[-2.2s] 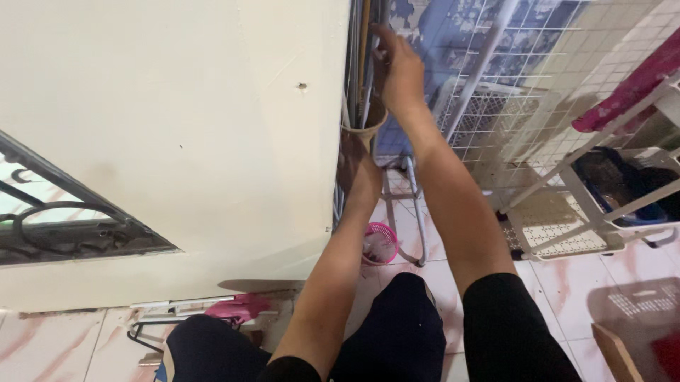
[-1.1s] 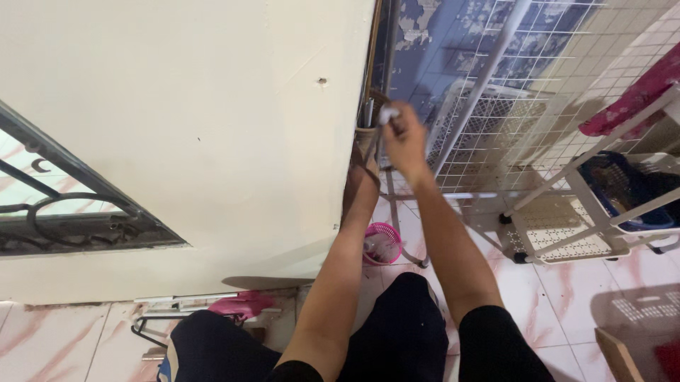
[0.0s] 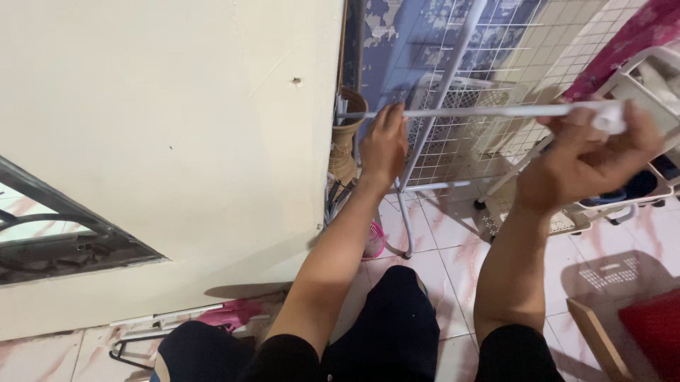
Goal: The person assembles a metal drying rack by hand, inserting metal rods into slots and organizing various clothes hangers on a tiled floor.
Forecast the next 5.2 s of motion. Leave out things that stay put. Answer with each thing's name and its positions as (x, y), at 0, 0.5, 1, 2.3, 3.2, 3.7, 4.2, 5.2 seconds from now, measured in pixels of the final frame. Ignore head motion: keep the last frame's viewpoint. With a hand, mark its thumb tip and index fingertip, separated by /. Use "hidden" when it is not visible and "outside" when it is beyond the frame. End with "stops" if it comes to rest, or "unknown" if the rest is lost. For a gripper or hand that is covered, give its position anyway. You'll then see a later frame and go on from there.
long white rod with white plastic connector: (473, 111) (379, 73) (331, 116) hidden hidden hidden hidden hidden
long white rod with dark end cap: hidden hidden hidden (341, 153) (491, 134) (429, 87) (351, 75) hidden
left hand: (403, 120)/(401, 104) (370, 134)/(356, 107) (350, 159)/(333, 130) (340, 186)/(326, 165) (388, 144)/(384, 128) (377, 125)/(366, 107) (362, 158)/(343, 136) (338, 205)/(329, 199)
right hand: (589, 112)/(626, 105) (403, 37)/(416, 11) (333, 105)/(333, 90) (341, 141)/(337, 132) (653, 141)/(653, 123) (527, 58)/(545, 40) unknown

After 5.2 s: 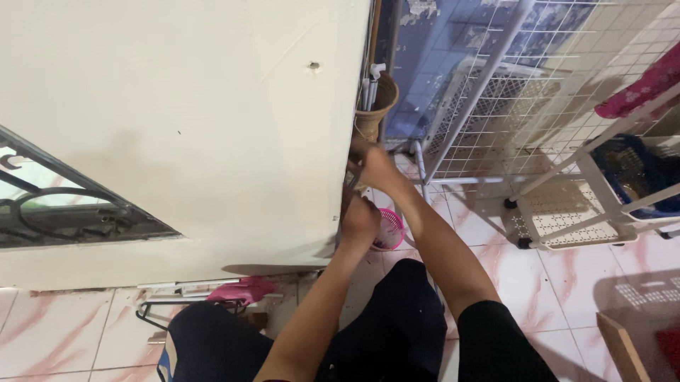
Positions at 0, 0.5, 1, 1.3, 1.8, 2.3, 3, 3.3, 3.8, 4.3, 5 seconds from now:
long white rod with black collar and white connector: (355, 175) (382, 137) (550, 127) (440, 85) (380, 62) (372, 103) hidden hidden hidden hidden hidden
short grey metal rod: hidden hidden hidden hidden hidden hidden hidden hidden (339, 217) (385, 190) (356, 187)
left hand: (366, 200)/(356, 193) (376, 184)/(346, 160) (423, 121)/(419, 100) (393, 116)/(383, 100) (383, 138)/(364, 111) (382, 157)/(366, 126) (362, 245)/(362, 233) (355, 267)/(353, 255) (336, 274)/(339, 260) (354, 253)/(350, 229) (359, 230)/(347, 202)
right hand: (345, 164)/(340, 146) (427, 100)/(430, 94) outside (523, 83)/(547, 46) (399, 34)/outside (391, 102)/(382, 74) (359, 177)/(352, 172) (366, 200)/(362, 195) (326, 221)/(328, 209) (386, 190)/(387, 188) (356, 190)/(356, 183)

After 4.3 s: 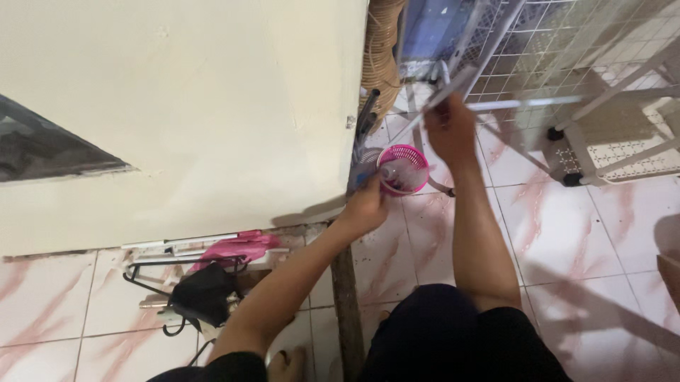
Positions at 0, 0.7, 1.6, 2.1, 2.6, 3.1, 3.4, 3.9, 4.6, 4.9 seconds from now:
short grey metal rod: (423, 115) (383, 118) (373, 106) (362, 113) hidden hidden hidden hidden hidden hidden
thick chrome metal tube: (367, 110) (367, 110) hidden hidden (359, 103) (402, 122) (434, 115) (463, 101) (397, 79) (391, 91)
left hand: (383, 197)/(378, 168) (388, 170)/(371, 137) (377, 160)/(367, 128) (378, 157)/(365, 132) (379, 160)/(363, 141) (379, 159)/(365, 142) (418, 172)/(412, 170) (396, 167)/(387, 153) (377, 162)/(366, 132) (381, 161)/(364, 127)
right hand: (424, 114)/(426, 111) (383, 122)/(383, 113) (367, 116)/(371, 95) (354, 127)/(362, 105) (343, 118)/(341, 89) (419, 98)/(432, 83) (447, 120)/(441, 96) (436, 118)/(444, 106) (376, 108)/(381, 95) (371, 121)/(376, 97)

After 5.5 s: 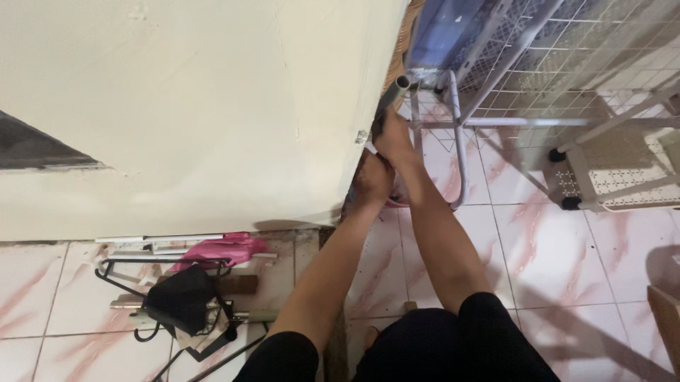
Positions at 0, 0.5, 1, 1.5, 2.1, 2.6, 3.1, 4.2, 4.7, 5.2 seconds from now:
left hand: (388, 156)/(361, 138) (379, 141)/(359, 128) (376, 158)/(360, 142) (360, 237)/(363, 207) (210, 266)/(205, 251) (231, 270)/(226, 251) (227, 264)/(227, 252) (333, 257)/(336, 248) (220, 280)/(214, 262) (211, 273)/(210, 260)
right hand: (373, 122)/(379, 104) (363, 129)/(367, 95) (362, 129)/(373, 98) (370, 161)/(375, 147) (290, 260)/(281, 254) (286, 240)/(283, 231) (315, 261)/(309, 256) (358, 203)/(365, 199) (280, 271)/(275, 266) (266, 254)/(260, 248)

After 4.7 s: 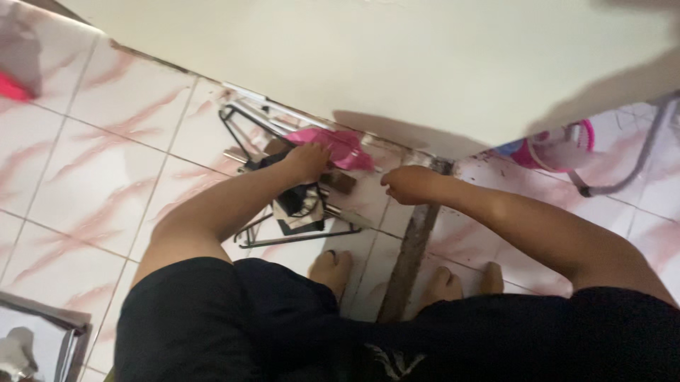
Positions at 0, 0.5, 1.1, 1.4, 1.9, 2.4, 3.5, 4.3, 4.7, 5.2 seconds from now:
pink cloth: (337, 147) (331, 146) (282, 164) (284, 158) stops
bundle of short white rods: (271, 111) (271, 111) (271, 111) (271, 111) (289, 123) (331, 102) (270, 111) (266, 117) (280, 113) (273, 123)
left hand: (327, 176)/(326, 157) (319, 166)/(319, 153) (284, 155)/(276, 149) (303, 148)/(293, 136) (297, 145)/(297, 142) (330, 143)/(337, 133) (270, 91)/(276, 93) (252, 97)/(246, 104) (251, 90)/(254, 96) (279, 107)/(282, 107)
right hand: (391, 191)/(385, 184) (373, 169)/(368, 161) (355, 158)/(352, 148) (352, 152)/(352, 146) (361, 156)/(364, 150) (368, 141)/(366, 134) (303, 141)/(303, 138) (323, 144)/(329, 136) (358, 150)/(361, 141) (370, 151)/(369, 146)

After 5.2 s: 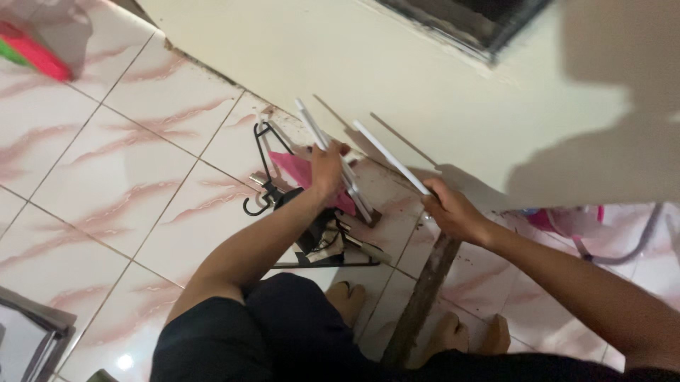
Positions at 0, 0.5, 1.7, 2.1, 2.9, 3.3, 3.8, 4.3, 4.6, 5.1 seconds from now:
bundle of short white rods: (335, 159) (480, 179) outside outside outside outside (661, 144) (621, 130) outside outside
left hand: (335, 142)/(335, 142) (498, 195)/(484, 185) outside outside (601, 173)/(594, 141) (591, 160)/(574, 128) (611, 165)/(600, 128) outside/(678, 106) (672, 135)/(659, 115) outside
right hand: (423, 200)/(420, 193) (471, 238)/(460, 214) outside outside outside outside (621, 142)/(618, 142) (603, 144)/(594, 145) (645, 148)/(652, 146) outside

